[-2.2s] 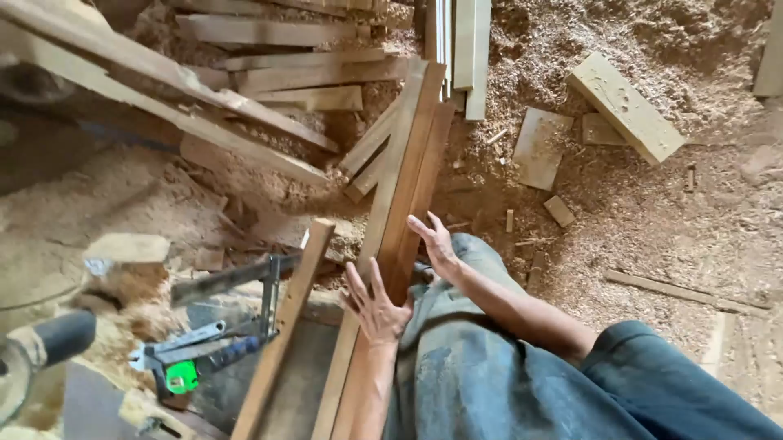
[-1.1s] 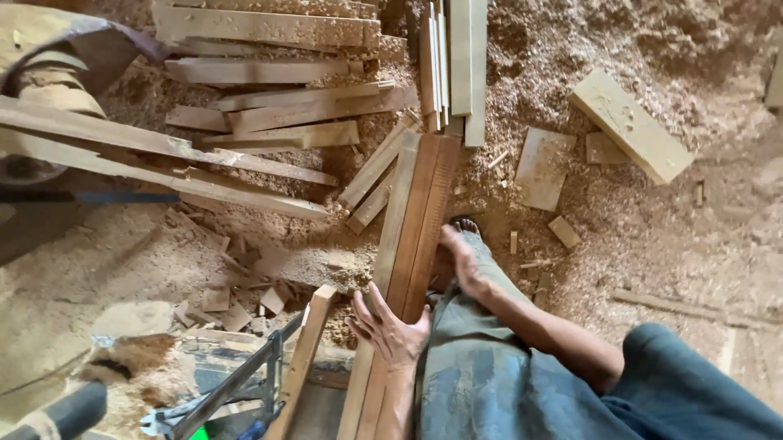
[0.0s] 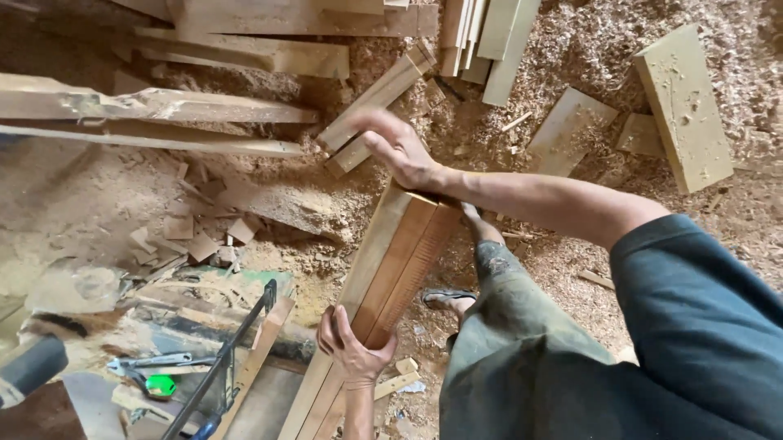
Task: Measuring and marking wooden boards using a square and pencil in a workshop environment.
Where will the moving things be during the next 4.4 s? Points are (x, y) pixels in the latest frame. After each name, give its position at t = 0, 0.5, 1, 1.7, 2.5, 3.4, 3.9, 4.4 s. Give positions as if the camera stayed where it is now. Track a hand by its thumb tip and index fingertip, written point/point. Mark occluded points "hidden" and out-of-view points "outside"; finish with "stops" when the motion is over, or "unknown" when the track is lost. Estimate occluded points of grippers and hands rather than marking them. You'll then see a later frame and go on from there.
right hand: (367, 137)/(346, 128) (386, 99)/(362, 90) (421, 196)/(413, 185) (467, 92)/(453, 101) (422, 123)/(409, 111) (417, 147)/(418, 145) (422, 130)/(419, 127) (450, 202)/(445, 195)

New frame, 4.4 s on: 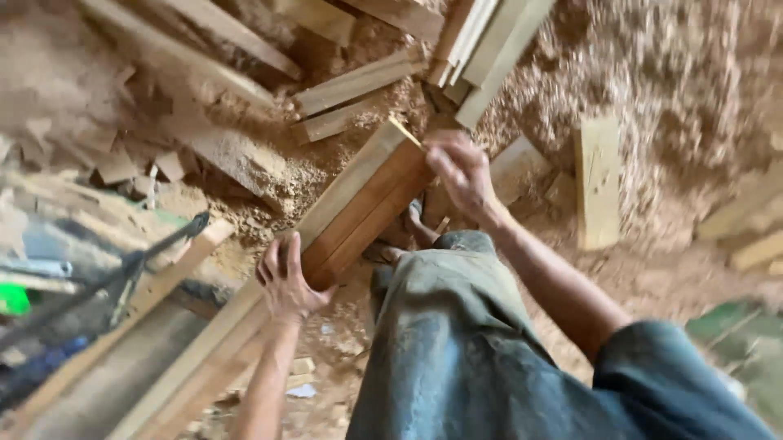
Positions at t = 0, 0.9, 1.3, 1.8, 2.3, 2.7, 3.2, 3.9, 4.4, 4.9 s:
bundle of three long wooden boards: (239, 332) (221, 359) (235, 332) stops
metal try square with black handle: (29, 281) (29, 281) (29, 281) (29, 281) (29, 281) (29, 281) (11, 280) outside (265, 346) (372, 184)
black and silver pen: hidden hidden hidden hidden hidden hidden hidden outside (353, 377) (437, 208)
left hand: (338, 275)/(296, 233) (341, 298)/(282, 270) (223, 431)/(223, 421) (160, 439)/(154, 433) outside/(159, 428) outside outside (12, 437)/(8, 428) (319, 426)/(308, 430) (411, 276)/(385, 236)
right hand: (432, 153)/(427, 148) (431, 174)/(436, 169) outside/(176, 435) outside/(105, 429) outside/(117, 425) (68, 435)/(70, 426) (142, 244)/(140, 236) outside (329, 386)/(326, 380) (416, 222)/(413, 217)

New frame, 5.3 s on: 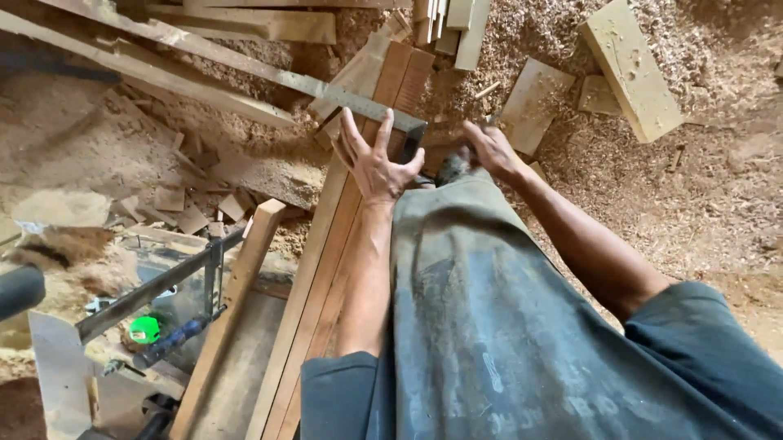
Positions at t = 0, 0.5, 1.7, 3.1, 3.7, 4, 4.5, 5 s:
metal try square with black handle: (367, 109) (365, 96) (353, 97) (365, 67) (373, 53) (376, 55) stops
black and silver pen: (489, 123) (515, 149) (412, 31) outside (463, 17) (451, 21) (434, 21) (431, 43)
left hand: (420, 150)/(390, 113) (425, 143)/(392, 106) (424, 151)/(386, 107) (436, 122)/(402, 77) (440, 110)/(403, 64) (440, 112)/(403, 65) (440, 113)/(401, 65) (447, 110)/(401, 64)
right hand: (457, 124)/(453, 148) (503, 139)/(492, 142) (416, 61)/(414, 63) outside (458, 18)/(447, 16) (445, 21)/(434, 18) (428, 23)/(419, 21) (417, 44)/(413, 50)

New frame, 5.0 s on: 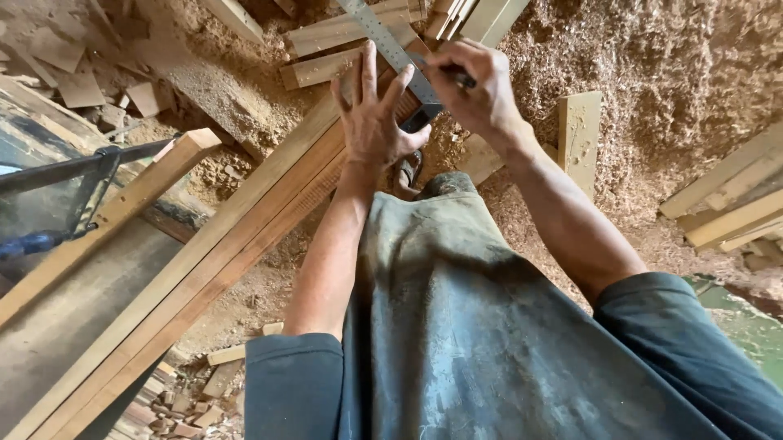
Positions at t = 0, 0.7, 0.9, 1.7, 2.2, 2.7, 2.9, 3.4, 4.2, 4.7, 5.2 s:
metal try square with black handle: (391, 51) (390, 53) (421, 139) (233, 411) (156, 423) (113, 354) (95, 352) (95, 351) (95, 352) (93, 348) (110, 337)
black and silver pen: (448, 72) outside (454, 122) (278, 344) (230, 404) (211, 371) (190, 374) (205, 390) (130, 413) (133, 397) (143, 404)
left hand: (429, 133)/(408, 67) (425, 130)/(423, 103) (440, 225)/(443, 205) (303, 422)/(283, 428) outside (161, 398)/(127, 392) (144, 393)/(116, 379) (152, 382)/(123, 369) (148, 385)/(109, 368) (147, 382)/(106, 367) (164, 373)/(126, 356)
right hand: (434, 65)/(428, 68) outside (567, 101)/(558, 114) (373, 225)/(376, 215) (222, 412)/(222, 410) (173, 364)/(177, 355) (157, 363)/(163, 362) (198, 386)/(201, 383) (128, 413)/(121, 410) (129, 393)/(119, 397) (145, 403)/(133, 404)

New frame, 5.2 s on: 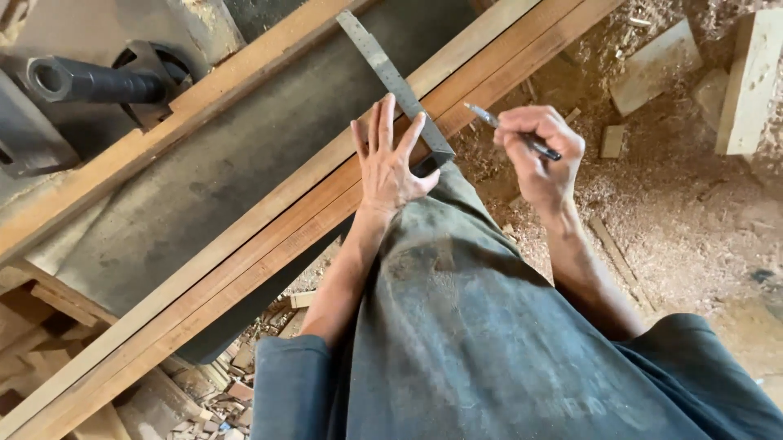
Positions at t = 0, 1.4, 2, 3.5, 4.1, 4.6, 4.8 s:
metal try square with black handle: (401, 93) (408, 82) (404, 91) (175, 280) stops
black and silver pen: (514, 132) (474, 118) hidden (223, 377) (218, 359) (172, 310) (195, 338)
left hand: (436, 171)/(423, 117) (443, 166)/(428, 103) (442, 172)/(437, 135) (225, 329)/(197, 303) (222, 328)/(199, 304) stops
right hand: (509, 136)/(501, 130) (465, 117)/(457, 118) outside (216, 378)/(211, 370) (213, 361)/(205, 352) (170, 313)/(159, 310) (187, 336)/(180, 335)

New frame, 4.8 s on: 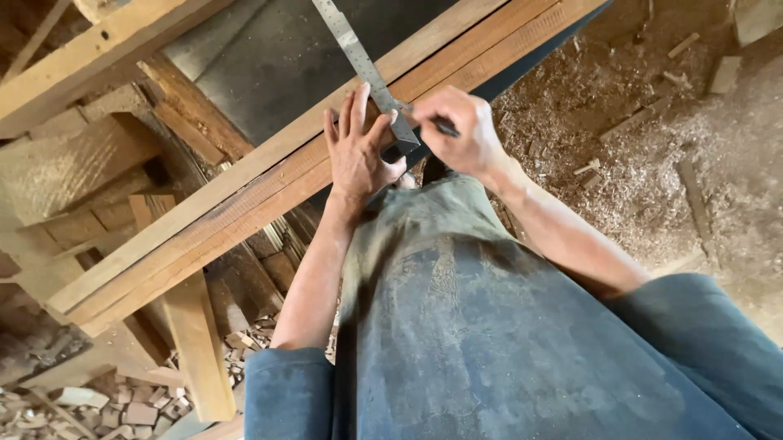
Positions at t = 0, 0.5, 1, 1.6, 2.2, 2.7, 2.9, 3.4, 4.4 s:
metal try square with black handle: (369, 76) (376, 78) (414, 50) (413, 49) (415, 49) (420, 97) (416, 111) (540, 46) (233, 311)
black and silver pen: (436, 122) (486, 99) (545, 72) (501, 58) (461, 61) (549, 112) (598, 133) (769, 12) (243, 127)
left hand: (396, 162)/(393, 116) (405, 160)/(398, 115) (443, 138)/(439, 90) (441, 137)/(439, 90) (441, 138)/(439, 91) (446, 163)/(441, 144) (462, 182)/(454, 161) (599, 119)/(602, 98) (249, 299)/(251, 289)
right hand: (427, 118)/(414, 119) outside (537, 73)/(525, 63) (493, 65)/(480, 53) (452, 57)/(454, 73) (512, 106)/(507, 105) (583, 135)/(571, 131) (726, 22)/(722, 15) (250, 143)/(270, 133)

